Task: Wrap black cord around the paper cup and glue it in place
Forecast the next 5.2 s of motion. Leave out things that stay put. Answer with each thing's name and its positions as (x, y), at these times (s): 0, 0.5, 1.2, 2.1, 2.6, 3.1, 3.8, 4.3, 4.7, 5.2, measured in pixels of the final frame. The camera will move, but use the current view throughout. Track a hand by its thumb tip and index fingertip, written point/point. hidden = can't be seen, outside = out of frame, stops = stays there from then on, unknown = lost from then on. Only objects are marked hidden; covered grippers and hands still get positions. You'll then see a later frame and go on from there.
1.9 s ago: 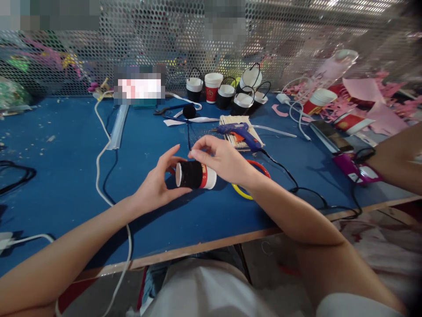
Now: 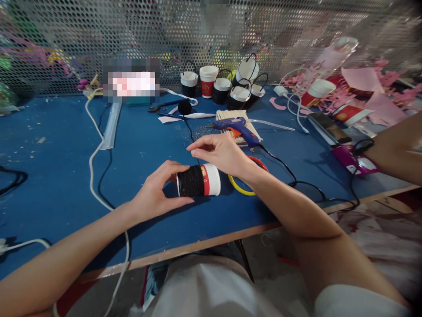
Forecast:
cord-wrapped red and white paper cup: (198, 180) (198, 179) (194, 173) (189, 172) (197, 185) (189, 170) (185, 162) stops
blue hot glue gun: (239, 128) (239, 128) (239, 128) (239, 128) (239, 128) (233, 125) (232, 136) (224, 149) (224, 151) (225, 152)
black cord: (193, 138) (192, 137) (191, 141) (187, 138) (183, 138) (183, 137) stops
left hand: (191, 200)/(191, 170) (189, 195)/(191, 170) (187, 192)/(186, 163) (186, 188)/(182, 161) (190, 200)/(195, 167) (185, 183)/(185, 157) (180, 177)/(181, 154) (176, 172)/(182, 155) (176, 172)/(182, 155) (179, 175)/(180, 152)
right hand: (193, 152)/(187, 151) (193, 154)/(187, 155) (195, 140)/(193, 142) (205, 152)/(205, 154) (186, 150)/(176, 163) (241, 137)/(242, 137) (224, 151)/(225, 150) (217, 160)/(226, 165) (219, 160)/(218, 159) (219, 161)/(219, 159)

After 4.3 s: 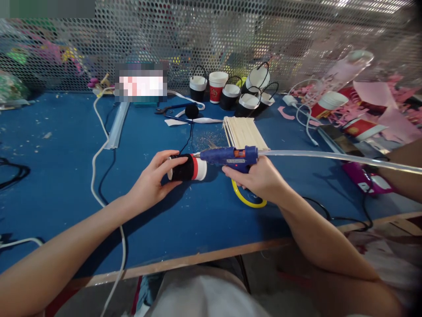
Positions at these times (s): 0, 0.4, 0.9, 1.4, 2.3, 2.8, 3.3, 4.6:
blue hot glue gun: (232, 158) (232, 161) (233, 162) (233, 165) (236, 160) (236, 160) (234, 167) (233, 160)
left hand: (179, 177)/(187, 161) (180, 178)/(187, 160) (182, 181)/(185, 157) (183, 179)/(180, 153) (182, 183)/(188, 161) (183, 184)/(188, 161) (183, 179)/(181, 153) (184, 185)/(191, 166)
right hand: (223, 168)/(232, 174) (225, 169)/(224, 167) (226, 170)/(225, 168) (236, 174)/(223, 177) (229, 170)/(230, 170) (230, 168)/(228, 168) (230, 178)/(229, 177) (227, 168)/(226, 168)

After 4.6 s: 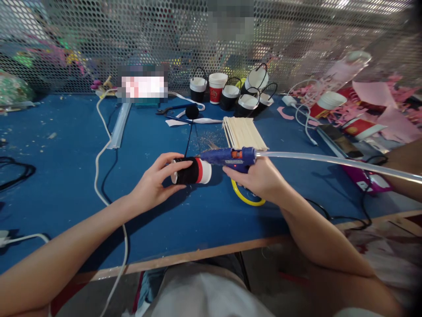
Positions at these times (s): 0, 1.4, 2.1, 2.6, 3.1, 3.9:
cord-wrapped red and white paper cup: (192, 171) (194, 172) (196, 182) (199, 185) (201, 183) (198, 179)
blue hot glue gun: (231, 158) (243, 132) stops
black cord: (189, 140) (192, 139) (206, 150) (207, 149) (205, 142) (202, 138)
left hand: (184, 183)/(191, 165) (182, 184)/(193, 167) (189, 194)/(189, 168) (188, 201)/(194, 170) (187, 199)/(195, 172) (184, 190)/(194, 174)
right hand: (226, 167)/(225, 167) (189, 145)/(189, 162) (203, 135)/(211, 142) (200, 140)/(209, 147) (196, 151)/(206, 157) (194, 154)/(205, 159)

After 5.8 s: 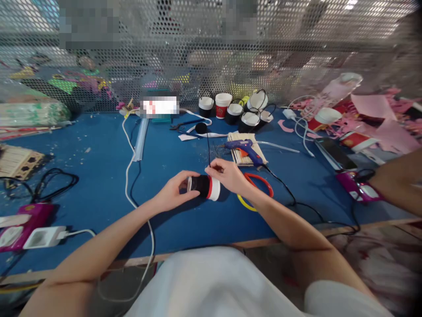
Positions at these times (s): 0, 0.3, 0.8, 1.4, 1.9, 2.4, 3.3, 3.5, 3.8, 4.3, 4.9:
cord-wrapped red and white paper cup: (204, 187) (209, 193) (201, 184) (196, 175) (194, 173) stops
blue hot glue gun: (247, 148) (247, 148) (241, 145) (243, 142) (233, 162) (229, 172) (228, 173) (227, 175) (228, 175) (228, 177) (228, 179)
black cord: (209, 153) (204, 156) (203, 154) (199, 149) stops
left hand: (198, 193)/(199, 177) (202, 203)/(208, 181) (195, 193)/(200, 174) (191, 186)/(192, 167) (189, 183)/(191, 167) (189, 183)/(192, 167) (189, 183)/(193, 167) (189, 182)/(192, 167) (190, 182)/(193, 166) (190, 179)/(189, 164) (190, 177)/(188, 164)
right hand: (206, 170)/(210, 174) (201, 167)/(208, 171) (245, 148)/(244, 149) (249, 155)/(251, 146) (227, 170)/(227, 169) (223, 177)/(227, 177) (223, 178)/(225, 178) (224, 180)/(226, 178) (224, 179)/(225, 177) (224, 182)/(228, 183) (224, 183)/(229, 186)

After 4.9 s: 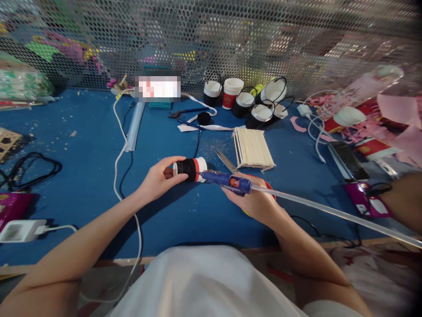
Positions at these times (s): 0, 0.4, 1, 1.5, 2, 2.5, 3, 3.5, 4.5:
cord-wrapped red and white paper cup: (190, 170) (191, 171) (194, 176) (192, 172) (191, 171) (190, 170) (193, 173) (187, 163) (202, 184)
blue hot glue gun: (229, 181) (231, 178) (230, 173) (231, 177) (230, 181) (231, 180) (233, 176) (245, 152) (257, 146)
left hand: (187, 176)/(186, 160) (187, 181)/(188, 163) (188, 187)/(193, 169) (187, 182)/(190, 164) (187, 177)/(185, 161) (187, 177)/(185, 161) (188, 184)/(190, 164) (183, 173)/(180, 155) (190, 198)/(201, 182)
right hand: (226, 187)/(231, 190) (225, 184)/(229, 185) (225, 181)/(229, 181) (226, 184)/(229, 184) (225, 188)/(231, 190) (225, 187)/(232, 190) (227, 183)/(230, 183) (244, 160)/(245, 158) unknown

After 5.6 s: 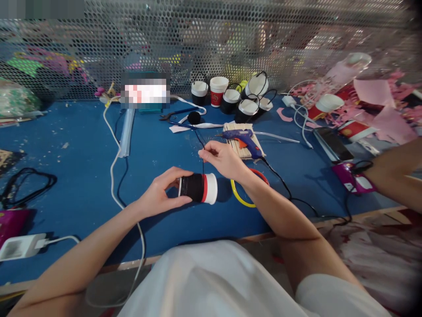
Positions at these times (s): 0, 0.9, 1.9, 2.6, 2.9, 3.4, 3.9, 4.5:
cord-wrapped red and white paper cup: (198, 188) (200, 187) (196, 177) (195, 182) (196, 185) (196, 189) (192, 176) (189, 172)
blue hot glue gun: (244, 138) (244, 138) (244, 138) (244, 138) (244, 138) (244, 138) (239, 136) (236, 144)
black cord: (202, 150) (197, 148) (198, 145) (193, 148) (192, 148) (192, 150) (191, 146) (189, 142)
left hand: (189, 199)/(193, 176) (190, 200)/(196, 181) (185, 191)/(190, 174) (190, 193)/(191, 171) (191, 198)/(194, 175) (191, 202)/(196, 176) (189, 193)/(190, 165) (184, 185)/(187, 164)
right hand: (199, 152)/(205, 159) (196, 164)/(206, 169) (206, 153)/(202, 159) (206, 174)/(195, 161) (202, 156)/(192, 165) (203, 155)/(199, 158) (246, 145)/(246, 141) (232, 155)/(232, 154)

